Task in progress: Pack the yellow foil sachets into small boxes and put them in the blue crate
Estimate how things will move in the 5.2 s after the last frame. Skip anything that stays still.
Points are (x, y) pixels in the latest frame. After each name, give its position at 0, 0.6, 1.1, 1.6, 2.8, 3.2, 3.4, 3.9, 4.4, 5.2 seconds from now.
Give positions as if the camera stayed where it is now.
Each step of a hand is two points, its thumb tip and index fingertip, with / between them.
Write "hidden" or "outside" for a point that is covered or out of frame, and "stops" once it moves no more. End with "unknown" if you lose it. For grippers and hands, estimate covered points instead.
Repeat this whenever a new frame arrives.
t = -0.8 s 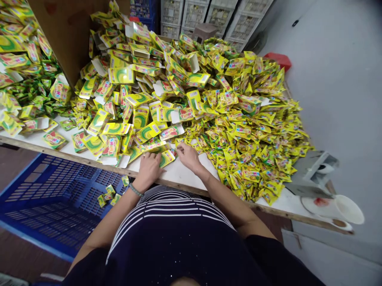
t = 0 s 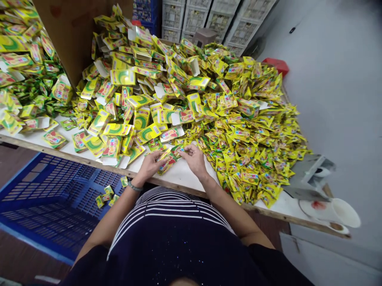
small yellow-green box: (166, 161) (166, 159) (167, 163) (166, 166) (168, 170) (167, 168) (168, 170) (170, 170) (169, 171) hidden
yellow foil sachet: hidden (188, 146) (178, 153) (175, 156) hidden hidden hidden hidden hidden hidden
left hand: (170, 158)/(169, 157) (170, 156)/(167, 150) (171, 157)/(171, 152) (172, 161)/(172, 155) (172, 167)/(173, 162) unknown
right hand: (179, 150)/(185, 151) (183, 147)/(188, 145) (180, 150)/(189, 151) (176, 151)/(182, 155) (167, 165)/(171, 167) (173, 162)/(172, 159) (171, 161)/(172, 158) (169, 159)/(170, 160) (172, 164)/(168, 160) (214, 145)/(211, 145)

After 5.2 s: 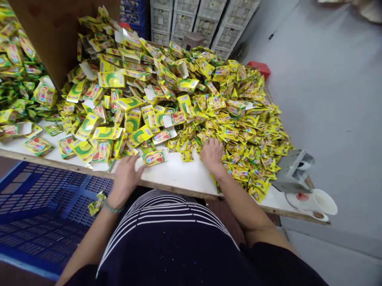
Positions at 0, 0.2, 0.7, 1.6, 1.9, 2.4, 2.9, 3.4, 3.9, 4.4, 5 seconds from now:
small yellow-green box: (155, 157) (156, 158) (152, 165) (137, 171) (152, 169) (170, 171) (166, 172) (159, 174) stops
green foil sachet: hidden hidden hidden (164, 159) (164, 158) (172, 165) (171, 163) (169, 162) hidden hidden hidden
yellow foil sachet: hidden hidden hidden hidden hidden hidden (187, 156) (188, 155) (166, 160) (168, 162) hidden
left hand: (145, 163)/(140, 156) (160, 167)/(160, 153) (160, 169)/(154, 158) (147, 163)/(146, 160) (159, 161)/(159, 161) (167, 166)/(165, 165) (168, 163)/(165, 163) (165, 165)/(162, 163) (169, 170)/(168, 162) (168, 167)/(165, 161) (166, 166)/(164, 156)
right hand: (206, 146)/(203, 145) (204, 146)/(202, 146) (197, 143)/(193, 144) (164, 154)/(166, 153) (165, 152)/(171, 154) (168, 161)/(172, 164) (185, 157)/(190, 158) (183, 156)/(187, 156) (166, 159)/(172, 162) (169, 158)/(171, 160) (166, 161)/(161, 167)

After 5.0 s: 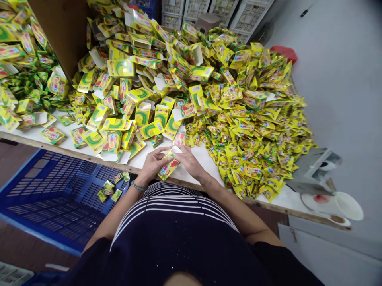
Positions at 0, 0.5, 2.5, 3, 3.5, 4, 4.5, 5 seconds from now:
small yellow-green box: (169, 166) (165, 165) (115, 180) hidden hidden hidden hidden hidden
small yellow-green box: (180, 138) (180, 138) (180, 141) (166, 147) (161, 158) (166, 159) (146, 165) (148, 161)
yellow foil sachet: hidden hidden hidden (178, 149) (180, 155) (174, 146) (153, 155) hidden
left hand: (173, 159)/(171, 149) (167, 154)/(164, 150) (126, 167)/(120, 161) (169, 151)/(159, 144) (162, 158)/(158, 154) (169, 160)/(167, 153) (147, 161)/(145, 157) (150, 157)/(147, 154)
right hand: (173, 154)/(168, 160) (170, 157)/(167, 155) (173, 147)/(180, 137) (178, 148)/(177, 145) (177, 156)/(183, 154) (175, 147)/(179, 148) (158, 147)/(154, 144) (166, 139)/(163, 140)

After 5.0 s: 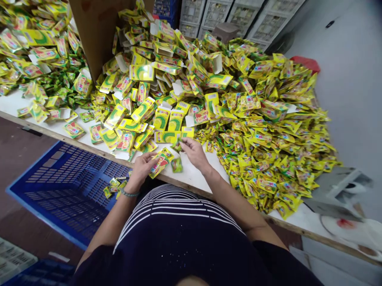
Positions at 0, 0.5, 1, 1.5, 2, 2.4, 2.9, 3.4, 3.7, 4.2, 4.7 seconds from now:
small yellow-green box: (160, 162) (170, 163) (171, 162) (178, 164) (175, 167) (177, 168) (175, 161) (170, 166) stops
green foil sachet: (177, 146) (181, 153) (179, 154) hidden hidden hidden hidden hidden hidden hidden hidden
yellow-green foil sachet: hidden hidden (200, 161) (200, 160) (188, 159) hidden hidden hidden hidden hidden hidden
left hand: (162, 158)/(158, 155) (173, 158)/(169, 154) (174, 157)/(170, 154) (181, 160)/(176, 157) (180, 161)/(177, 158) (185, 165)/(181, 157) (175, 155)/(171, 146) (174, 158)/(172, 150) (172, 158)/(164, 151) (176, 161)/(171, 152) (172, 155)/(168, 150)
right hand: (179, 142)/(176, 142) (187, 152)/(189, 150) (202, 158)/(202, 156) (194, 162)/(202, 159) (186, 158)/(192, 159) (184, 155)/(183, 161) (180, 159)/(180, 151) (177, 159)/(174, 156) (177, 158)/(172, 156) (178, 156)/(176, 153) (176, 163)/(171, 153)

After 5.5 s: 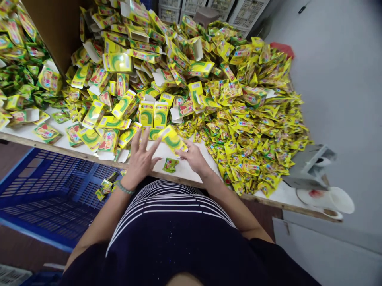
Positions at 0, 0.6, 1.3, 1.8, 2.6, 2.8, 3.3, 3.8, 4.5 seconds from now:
small yellow-green box: (173, 141) (157, 153) (166, 159) (168, 157) (169, 159) (168, 159) (168, 160) (166, 159) (161, 159)
green foil sachet: (171, 165) (181, 155) (177, 150) (177, 146) hidden hidden hidden hidden hidden
yellow foil sachet: hidden hidden hidden (194, 139) (177, 148) (174, 149) (174, 150) hidden hidden
left hand: (160, 155)/(161, 139) (163, 150)/(162, 145) (174, 152)/(170, 150) (173, 148)/(168, 149) (175, 156)/(172, 148) (176, 156)/(172, 148) (175, 158)/(173, 149) (172, 152)/(166, 143) (163, 149)/(154, 143)
right hand: (174, 149)/(177, 142) (178, 153)/(178, 152) (180, 148)/(175, 138) (191, 145)/(190, 135) (179, 149)/(179, 148) (175, 147)/(176, 147) (174, 148)/(173, 144) (175, 144)/(175, 136) (166, 152)/(164, 148)

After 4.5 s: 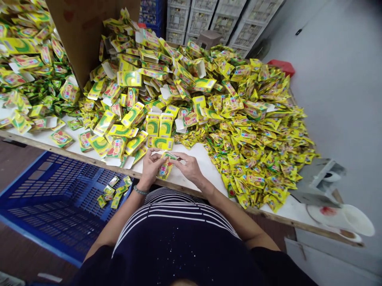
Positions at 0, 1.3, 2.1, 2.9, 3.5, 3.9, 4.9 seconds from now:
small yellow-green box: (188, 121) (188, 121) (188, 121) (184, 119) (160, 163) (163, 163) (172, 165)
yellow foil sachet: hidden hidden hidden hidden (178, 140) (180, 153) (181, 159)
left hand: (168, 157)/(159, 151) (171, 163)/(168, 155) (168, 159)/(164, 153) unknown
right hand: (171, 159)/(169, 155) (179, 169)/(174, 163) (177, 167)/(171, 162) (187, 127)/(179, 113) (177, 142)/(174, 137) (179, 159)/(176, 153) (183, 156)/(183, 158)

